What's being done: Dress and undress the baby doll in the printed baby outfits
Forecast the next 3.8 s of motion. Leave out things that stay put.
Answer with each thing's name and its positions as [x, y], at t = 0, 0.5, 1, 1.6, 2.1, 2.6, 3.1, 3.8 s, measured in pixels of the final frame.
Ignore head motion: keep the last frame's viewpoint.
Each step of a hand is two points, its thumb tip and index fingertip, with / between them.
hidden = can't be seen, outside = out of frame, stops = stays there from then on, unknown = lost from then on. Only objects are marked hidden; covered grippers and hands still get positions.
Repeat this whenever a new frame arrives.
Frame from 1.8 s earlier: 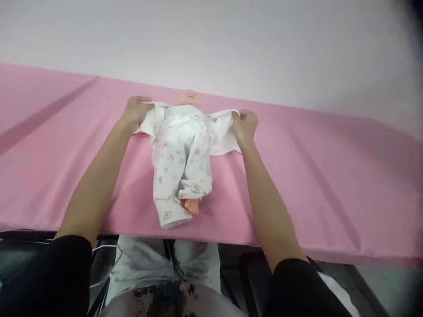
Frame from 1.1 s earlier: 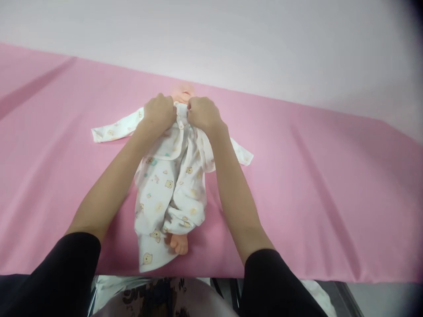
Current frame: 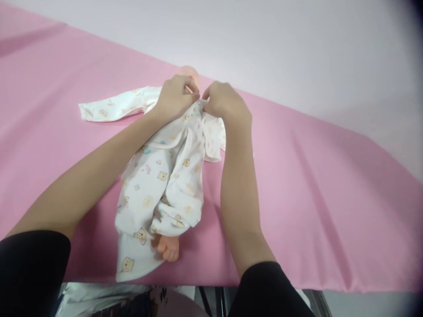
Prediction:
left hand: [196, 97]/[200, 98] [197, 98]/[200, 101] [195, 98]/[200, 101] [198, 95]/[198, 97] [201, 92]/[199, 97] [198, 82]/[199, 89] [192, 84]/[190, 94] [186, 86]/[190, 90]

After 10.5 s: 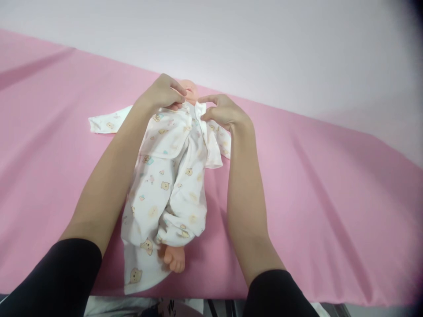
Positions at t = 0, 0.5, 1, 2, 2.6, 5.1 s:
left hand: [183, 102]/[187, 97] [188, 102]/[192, 99] [185, 94]/[196, 92] [186, 94]/[189, 94] [184, 98]/[187, 94] unknown
right hand: [202, 120]/[198, 103] [192, 96]/[196, 104] [186, 94]/[188, 93] [191, 95]/[189, 93] [184, 93]/[189, 91] [192, 105]/[196, 98]

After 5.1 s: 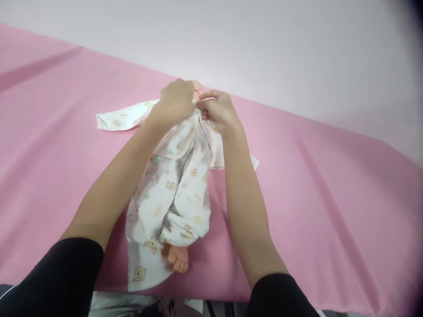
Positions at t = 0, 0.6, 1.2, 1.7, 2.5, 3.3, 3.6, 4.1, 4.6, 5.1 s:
white printed baby shirt: [184, 135] [186, 136] [185, 135] [185, 134] [183, 135] [182, 143] [182, 142] [182, 134] stops
right hand: [198, 105]/[203, 98] [200, 115]/[205, 105] [202, 114]/[206, 99] [202, 110]/[208, 102] [197, 116]/[204, 108] [199, 143]/[208, 133] [204, 137]/[209, 130] [205, 124]/[209, 106] [207, 123]/[215, 109] [208, 121]/[216, 108]

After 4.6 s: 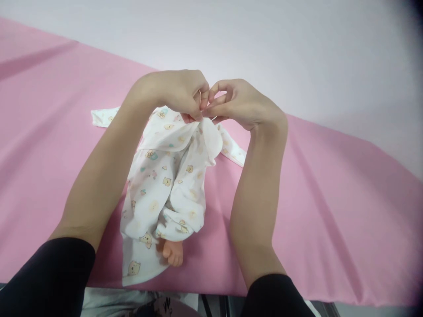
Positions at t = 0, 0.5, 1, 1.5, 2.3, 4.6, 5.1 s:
right hand: [202, 119]/[210, 106] [203, 118]/[211, 104] [201, 124]/[209, 108] [192, 132]/[198, 112] [190, 135]/[199, 113] unknown

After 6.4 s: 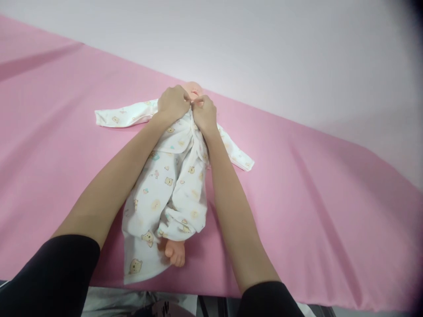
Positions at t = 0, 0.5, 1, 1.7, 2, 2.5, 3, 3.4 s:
left hand: [188, 102]/[190, 102] [191, 101]/[192, 102] [198, 94]/[195, 95] [184, 115]/[190, 115] [183, 119]/[186, 116] [183, 113]/[188, 112] [194, 110]/[194, 112] [196, 107]/[196, 110]

